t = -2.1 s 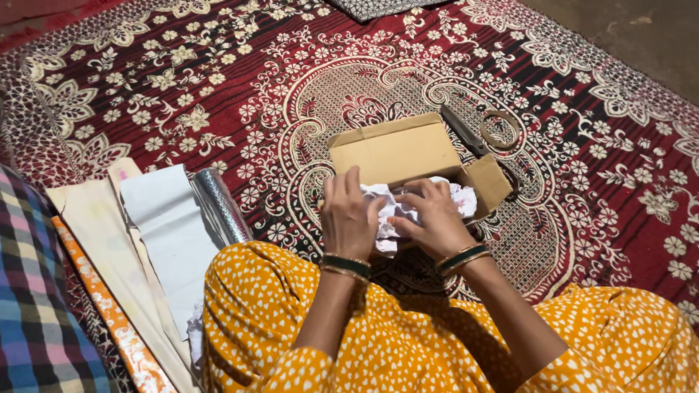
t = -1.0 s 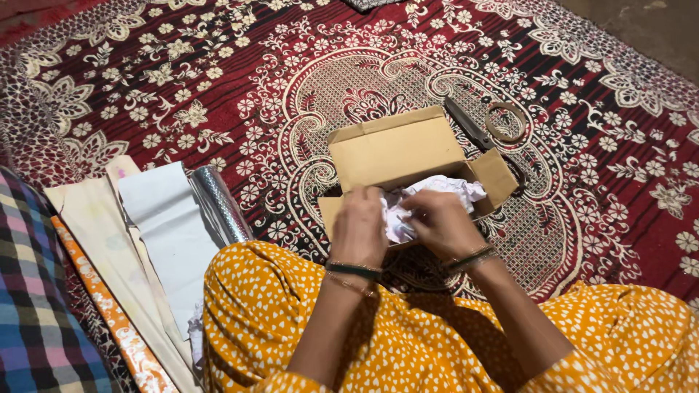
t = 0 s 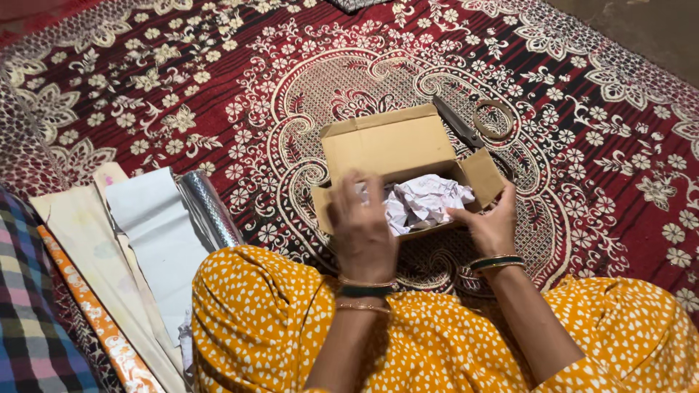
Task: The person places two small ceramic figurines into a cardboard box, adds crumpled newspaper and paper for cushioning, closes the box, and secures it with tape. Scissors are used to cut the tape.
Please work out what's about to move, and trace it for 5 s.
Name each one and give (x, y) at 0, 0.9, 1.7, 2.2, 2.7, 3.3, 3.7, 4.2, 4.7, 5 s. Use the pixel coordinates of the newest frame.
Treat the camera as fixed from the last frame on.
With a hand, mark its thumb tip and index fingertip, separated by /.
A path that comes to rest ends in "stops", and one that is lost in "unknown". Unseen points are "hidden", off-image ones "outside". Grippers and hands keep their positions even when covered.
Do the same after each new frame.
crumpled white paper: (433, 199) (433, 196) (424, 214) (424, 214) (424, 214) hidden hidden hidden hidden hidden
crumpled white paper: (186, 336) (186, 336) (180, 329) (133, 277) (350, 199) (402, 202) (403, 201) (415, 203) (411, 203) (406, 207)
left hand: (373, 211)/(372, 181) (421, 204)/(420, 180) (197, 323)/(164, 315) (93, 295)/(85, 278) (317, 198)/(303, 180) (383, 206)/(388, 200) (406, 207)/(398, 199) (411, 214)/(402, 200) (421, 217)/(412, 197) (364, 193)/(359, 180)
right hand: (446, 209)/(498, 171) (444, 207)/(440, 180) (300, 237)/(298, 238) (255, 254)/(253, 246) (376, 207)/(380, 174) (411, 210)/(406, 192) (408, 205)/(407, 197) (483, 186)/(521, 162) (447, 209)/(452, 190) (446, 214)/(451, 197)

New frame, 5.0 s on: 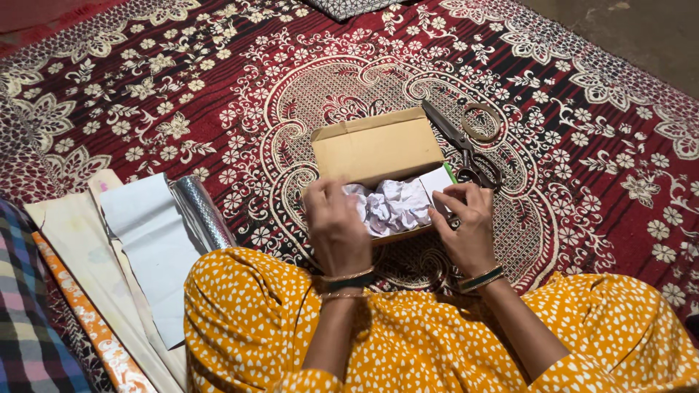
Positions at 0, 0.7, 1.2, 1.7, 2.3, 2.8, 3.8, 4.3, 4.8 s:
colorful printed cardboard box: (384, 178) (387, 178) (385, 181) (387, 181) (384, 183) (383, 181) (400, 200) (408, 208) (407, 205)
left hand: (350, 193)/(345, 180) (352, 205)/(328, 181) (334, 196)/(309, 181) (373, 224)/(359, 213) (158, 114)/(138, 104) (304, 162)/(303, 168) (345, 212)/(341, 176) (337, 229)/(350, 197) (393, 246)/(375, 181)
right hand: (431, 213)/(435, 196) (436, 202)/(442, 194) (429, 194)/(442, 149) (429, 194)/(440, 156) (428, 194)/(442, 157) (430, 196)/(440, 155) (460, 206)/(456, 157) (460, 223)/(450, 178) (451, 226)/(437, 192)

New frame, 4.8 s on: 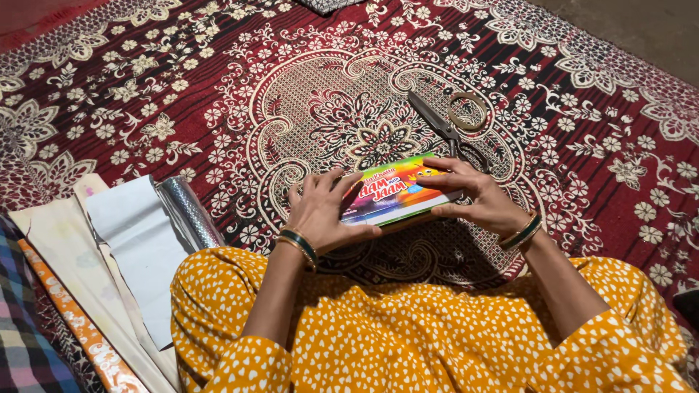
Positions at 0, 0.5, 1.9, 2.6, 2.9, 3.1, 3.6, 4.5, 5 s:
colorful printed cardboard box: (391, 196) (381, 194) (390, 176) (386, 169) stops
thin roll of clear tape: (467, 110) (467, 110) (467, 110) (467, 110) (467, 110) (467, 110) (467, 110) (492, 128) (503, 154)
left hand: (377, 237)/(357, 173) (379, 226)/(377, 177) (365, 215)/(387, 168) (416, 171)/(412, 147) (469, 157)/(473, 140) (492, 168)/(497, 133) (477, 151)/(467, 121) (469, 151)/(463, 135) (498, 153)/(487, 142)
right hand: (434, 215)/(419, 181) (431, 210)/(418, 183) (421, 195)/(430, 189) (445, 163)/(448, 165) (477, 155)/(478, 146) (495, 148)/(494, 138) (487, 123)/(486, 114) (490, 147)/(493, 145) (510, 164)/(514, 163)

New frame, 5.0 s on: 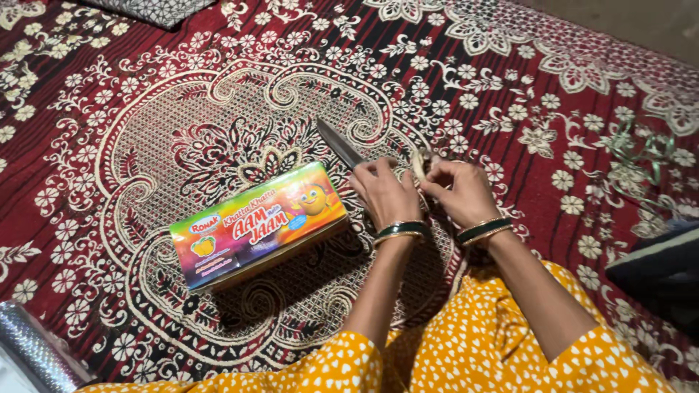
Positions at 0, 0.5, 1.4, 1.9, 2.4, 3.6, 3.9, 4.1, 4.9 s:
large dark metal scissors: (356, 162) (356, 162) (356, 162) (356, 162) (356, 162) (356, 162) (356, 162) (356, 162) (381, 179)
thin roll of clear tape: (421, 167) (418, 191) (374, 240) (375, 253) (389, 247) (402, 243) (401, 244) (393, 245) (359, 267)
left hand: (409, 177)/(394, 166) (394, 181)/(400, 188) (346, 218)/(336, 213) (343, 218)/(341, 217) (346, 218)/(342, 222) (328, 241)/(331, 242) (328, 245)/(332, 247) stops
right hand: (426, 185)/(431, 182) (439, 205)/(433, 200) (399, 264)/(390, 259) (393, 274)/(382, 266) (372, 281)/(366, 239) (406, 255)/(392, 231) (413, 253)/(396, 232) (404, 268)/(381, 241) (395, 220)/(405, 197)

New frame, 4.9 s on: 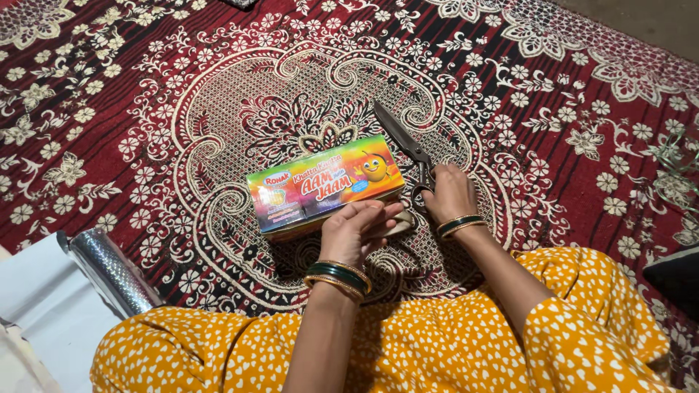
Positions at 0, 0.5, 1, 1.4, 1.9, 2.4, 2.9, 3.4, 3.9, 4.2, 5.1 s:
large dark metal scissors: (418, 155) (423, 175) (434, 140) (365, 193) (353, 209) (361, 211) (361, 213) (402, 191) (447, 162) (444, 171) (443, 171)
thin roll of clear tape: (398, 224) (400, 215) (347, 137) (328, 148) (316, 134) (314, 133) (323, 135) (307, 127) (355, 133) (414, 140) (450, 150)
left hand: (375, 204)/(379, 205) (375, 191)/(377, 191) (312, 130)/(314, 122) (277, 119)/(277, 114) (264, 119)/(262, 116) (276, 128)/(278, 125) (278, 130)/(280, 125) (268, 121)/(267, 115) (319, 124)/(321, 121) (376, 118)/(376, 117) (416, 141)/(418, 141)
right hand: (427, 194)/(439, 174) (418, 199)/(426, 205) (479, 165)/(432, 199) (416, 234)/(388, 256) (403, 251)/(390, 273) (423, 242)/(400, 274) (413, 243)/(404, 274) (429, 219)/(414, 243) (435, 187)/(468, 206) (442, 201)/(460, 202) (461, 161)/(455, 165)

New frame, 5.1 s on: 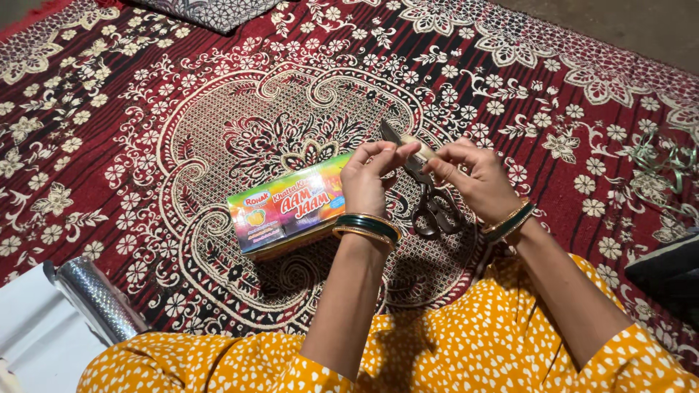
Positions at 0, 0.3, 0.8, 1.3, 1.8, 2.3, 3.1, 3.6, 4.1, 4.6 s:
thin roll of clear tape: (421, 155) (454, 155) (491, 171) stops
strip of clear tape: hidden (404, 171) (380, 196) (368, 208) (362, 222) (370, 216) (363, 207) (363, 205) (363, 204) (359, 200)
left hand: (387, 148)/(389, 148) (396, 166)/(396, 168) (373, 197)/(374, 195) (355, 213)/(356, 213) (352, 216)/(354, 216) (349, 222)/(331, 187) (346, 219)/(339, 170) stops
right hand: (431, 165)/(428, 170) (446, 171)/(446, 165) (473, 187)/(483, 187) (378, 211)/(379, 208) (370, 229)/(369, 227) (386, 215)/(381, 214) (371, 206)/(370, 210) (369, 206)/(368, 208) (368, 204)/(368, 205) (363, 197)/(363, 206)

